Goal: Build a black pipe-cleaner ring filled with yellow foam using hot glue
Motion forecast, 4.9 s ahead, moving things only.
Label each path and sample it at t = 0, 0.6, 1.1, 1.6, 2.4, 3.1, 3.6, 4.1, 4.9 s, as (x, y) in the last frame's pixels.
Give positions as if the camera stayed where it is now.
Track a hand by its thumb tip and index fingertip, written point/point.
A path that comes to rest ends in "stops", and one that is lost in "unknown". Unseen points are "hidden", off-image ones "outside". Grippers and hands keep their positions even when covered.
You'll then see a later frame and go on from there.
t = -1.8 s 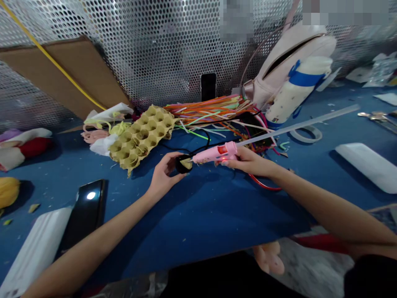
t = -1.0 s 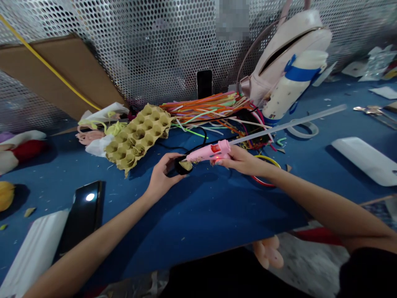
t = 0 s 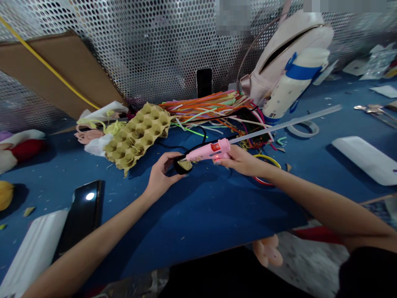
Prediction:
black pipe-cleaner ring with yellow filling: (184, 165) (181, 163) (179, 162) (176, 160) (172, 157) (172, 157) (174, 157) (178, 160) (165, 152)
left hand: (187, 174)/(181, 156) (186, 173)/(178, 155) (185, 172)/(176, 153) (182, 170)/(172, 152) (179, 169)/(167, 151) (178, 167)/(166, 152) (180, 168)/(169, 152) (183, 171)/(174, 153) (174, 161)/(160, 150)
right hand: (213, 162)/(211, 161) (213, 160)/(226, 164) (214, 159)/(227, 162) (216, 157)/(227, 161) (215, 156)/(226, 160) (214, 157)/(227, 161) (216, 155)/(229, 159) (214, 158)/(223, 162) (215, 156)/(215, 152)

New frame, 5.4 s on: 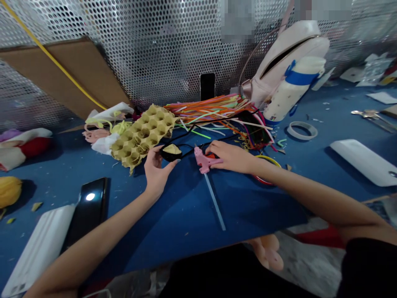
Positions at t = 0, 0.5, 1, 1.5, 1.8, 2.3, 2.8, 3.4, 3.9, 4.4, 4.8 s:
black pipe-cleaner ring with yellow filling: (171, 151) (178, 156) (176, 155) (173, 152) stops
left hand: (178, 160)/(165, 148) (184, 165)/(173, 149) (182, 165)/(170, 148) (179, 163)/(166, 146) (179, 162)/(167, 146) (179, 162)/(167, 146) (179, 162)/(165, 145) (180, 165)/(165, 145) (178, 163)/(160, 145) (179, 163)/(161, 145) (180, 166)/(163, 146)
right hand: (207, 164)/(207, 157) (188, 147)/(186, 146) (191, 145)/(192, 148) (192, 148)/(194, 152) (193, 149)/(194, 153) (192, 143)/(194, 147) (193, 144)/(195, 148) (192, 147)/(193, 151) (192, 150)/(192, 155) (191, 155)/(194, 160) (191, 157)/(192, 162)

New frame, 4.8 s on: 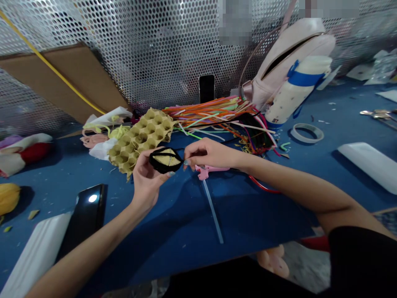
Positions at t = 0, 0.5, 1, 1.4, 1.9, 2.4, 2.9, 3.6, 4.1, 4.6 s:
black pipe-cleaner ring with yellow filling: (166, 159) (167, 162) (165, 162) (166, 162) (168, 163) (169, 163) (171, 168) (167, 168) (171, 173) (173, 179)
left hand: (176, 174)/(158, 153) (178, 178)/(161, 154) (176, 178)/(157, 155) (172, 171)/(166, 160) (176, 174)/(166, 157) (179, 177)/(169, 147) (182, 180)/(170, 148) (176, 179)/(167, 157) (179, 188)/(172, 162) (188, 194)/(176, 164)
right hand: (187, 165)/(189, 170) (185, 171)/(186, 174) (183, 171)/(187, 173) (181, 172)/(186, 175) (183, 172)/(187, 174) (187, 172)/(190, 173) (189, 174)/(191, 174) (185, 175)/(187, 176) (183, 179)/(183, 181) (182, 179)/(185, 181)

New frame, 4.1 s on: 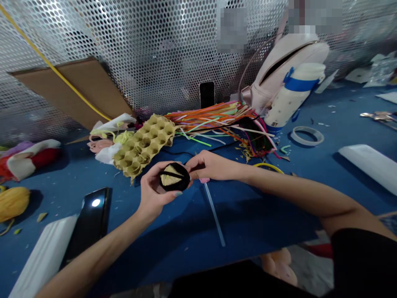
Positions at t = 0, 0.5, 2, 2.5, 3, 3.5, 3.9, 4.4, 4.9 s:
black pipe-cleaner ring with yellow filling: (174, 176) (175, 181) (180, 179) stops
left hand: (182, 191)/(174, 165) (190, 196)/(178, 167) (185, 185)/(185, 164) (189, 187)/(187, 170) (190, 190)/(186, 177) (189, 191)/(187, 178) (189, 191)/(185, 180) (189, 191)/(186, 179) (189, 190)/(186, 175)
right hand: (185, 182)/(185, 184) (184, 182)/(187, 184) (199, 153)/(183, 154) (189, 165)/(180, 169) (187, 170)/(179, 171) (189, 174)/(177, 173) (188, 177)/(177, 174) (187, 176)/(175, 174) (189, 174)/(175, 171)

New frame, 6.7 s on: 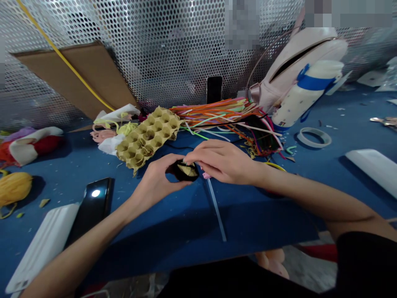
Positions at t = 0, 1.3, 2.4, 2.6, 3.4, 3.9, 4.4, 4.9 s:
black pipe-cleaner ring with yellow filling: (185, 171) (187, 170) (182, 164) (179, 160) (175, 155) stops
left hand: (191, 179)/(190, 161) (193, 180)/(190, 161) (192, 176)/(184, 154) (190, 174)/(181, 151) (185, 168)/(176, 147) stops
right hand: (200, 162)/(185, 162) (202, 163)/(187, 163) (203, 163)/(191, 162) (209, 155)/(193, 155) (205, 154)/(190, 156) stops

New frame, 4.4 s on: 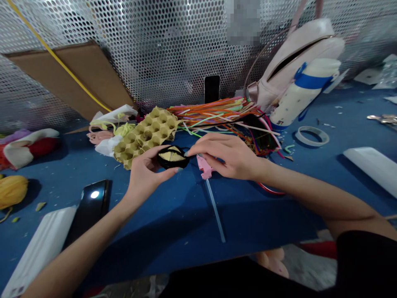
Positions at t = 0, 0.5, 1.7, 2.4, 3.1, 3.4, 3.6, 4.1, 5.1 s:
black pipe-cleaner ring with yellow filling: (172, 156) (172, 158) (176, 159) (184, 169) (185, 170) (185, 170) (186, 171) (182, 165) (188, 171)
left hand: (183, 169)/(173, 148) (183, 168)/(172, 148) (185, 169)/(177, 148) (191, 178)/(186, 160) (191, 180)/(187, 162) (192, 180)/(187, 162) (192, 181)/(187, 163) (189, 176)/(185, 156) (191, 180)/(189, 160)
right hand: (204, 153)/(188, 157) (203, 154)/(188, 158) (203, 150)/(190, 154) (199, 162)/(187, 164) (201, 159)/(188, 166) (201, 160)/(187, 166) (201, 160)/(187, 166) (203, 155)/(187, 162) (198, 160)/(189, 162)

